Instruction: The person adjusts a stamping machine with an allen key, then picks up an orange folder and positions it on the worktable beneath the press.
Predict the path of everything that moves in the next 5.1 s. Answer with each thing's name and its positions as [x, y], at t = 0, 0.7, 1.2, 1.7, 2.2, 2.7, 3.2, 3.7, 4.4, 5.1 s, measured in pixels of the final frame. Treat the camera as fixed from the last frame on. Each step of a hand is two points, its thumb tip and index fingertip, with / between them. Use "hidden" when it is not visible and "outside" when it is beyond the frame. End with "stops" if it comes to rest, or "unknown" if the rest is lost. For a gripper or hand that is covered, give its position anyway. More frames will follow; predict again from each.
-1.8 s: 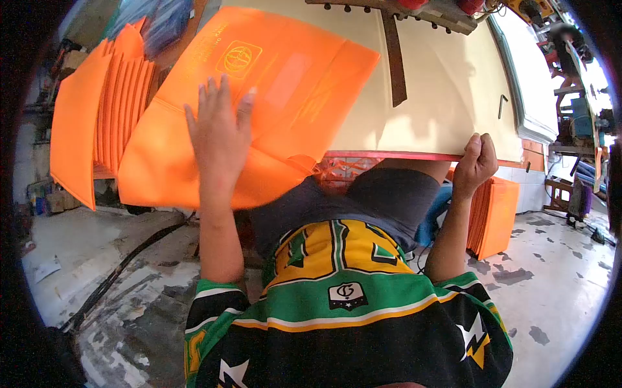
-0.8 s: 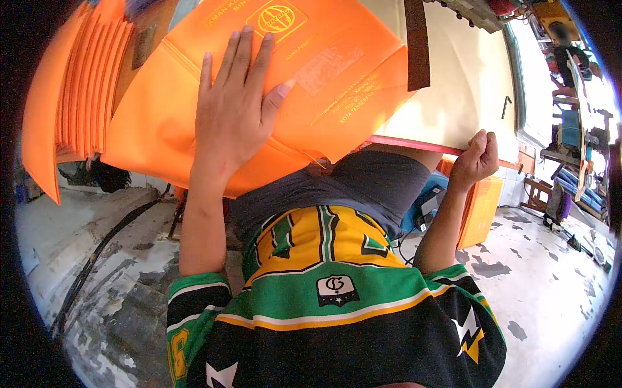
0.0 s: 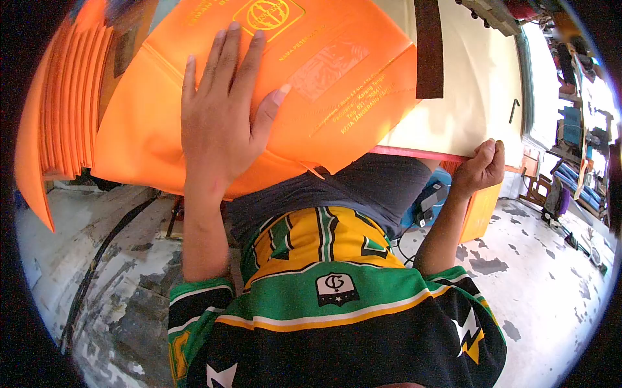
orange folder with gold emblem: [260, 97] [269, 90] [271, 89] [274, 89] [277, 88] [294, 91] [323, 85] [357, 79] [367, 85] [370, 88]
right hand: [492, 142]/[480, 155] [493, 143]/[480, 157] [493, 145]/[480, 158] [492, 146]/[481, 158] [491, 143]/[481, 159] [472, 141]/[468, 137] [418, 115]/[446, 80] [446, 80]/[459, 47] [462, 79]/[464, 49] [467, 82]/[468, 53]

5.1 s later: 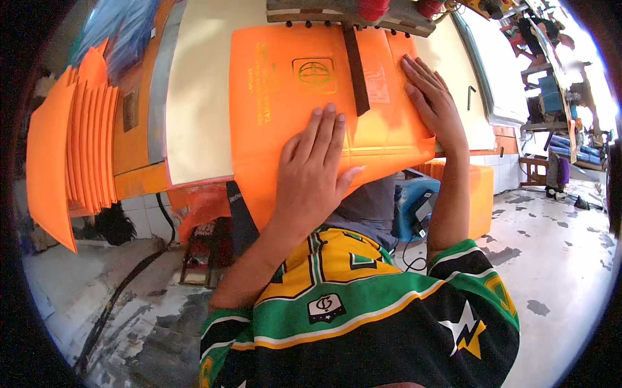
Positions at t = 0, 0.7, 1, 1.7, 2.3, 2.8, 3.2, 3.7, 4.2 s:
orange folder with gold emblem: [326, 116] [344, 112] [346, 109] [324, 112] [322, 111] [323, 112] [325, 112] [322, 115] [322, 117]
right hand: [409, 87]/[405, 61] [410, 89]/[406, 63] [408, 87]/[405, 62] [408, 86]/[404, 62] [408, 85]/[404, 62] [408, 86]/[405, 64] [408, 86]/[406, 64] [445, 126]/[431, 124] [427, 144]/[420, 144]

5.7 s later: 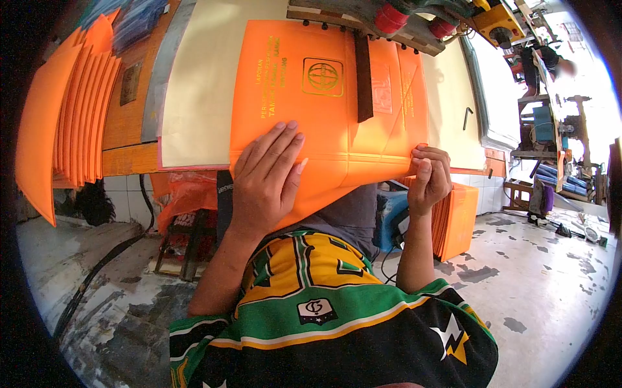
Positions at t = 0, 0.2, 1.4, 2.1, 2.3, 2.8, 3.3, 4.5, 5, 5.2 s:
right hand: [425, 157]/[416, 160] [426, 157]/[417, 160] [426, 156]/[416, 161] [431, 155]/[419, 159] [431, 144]/[424, 151] [383, 116]/[381, 96] [383, 115]/[381, 96] [384, 116]/[382, 98] stops

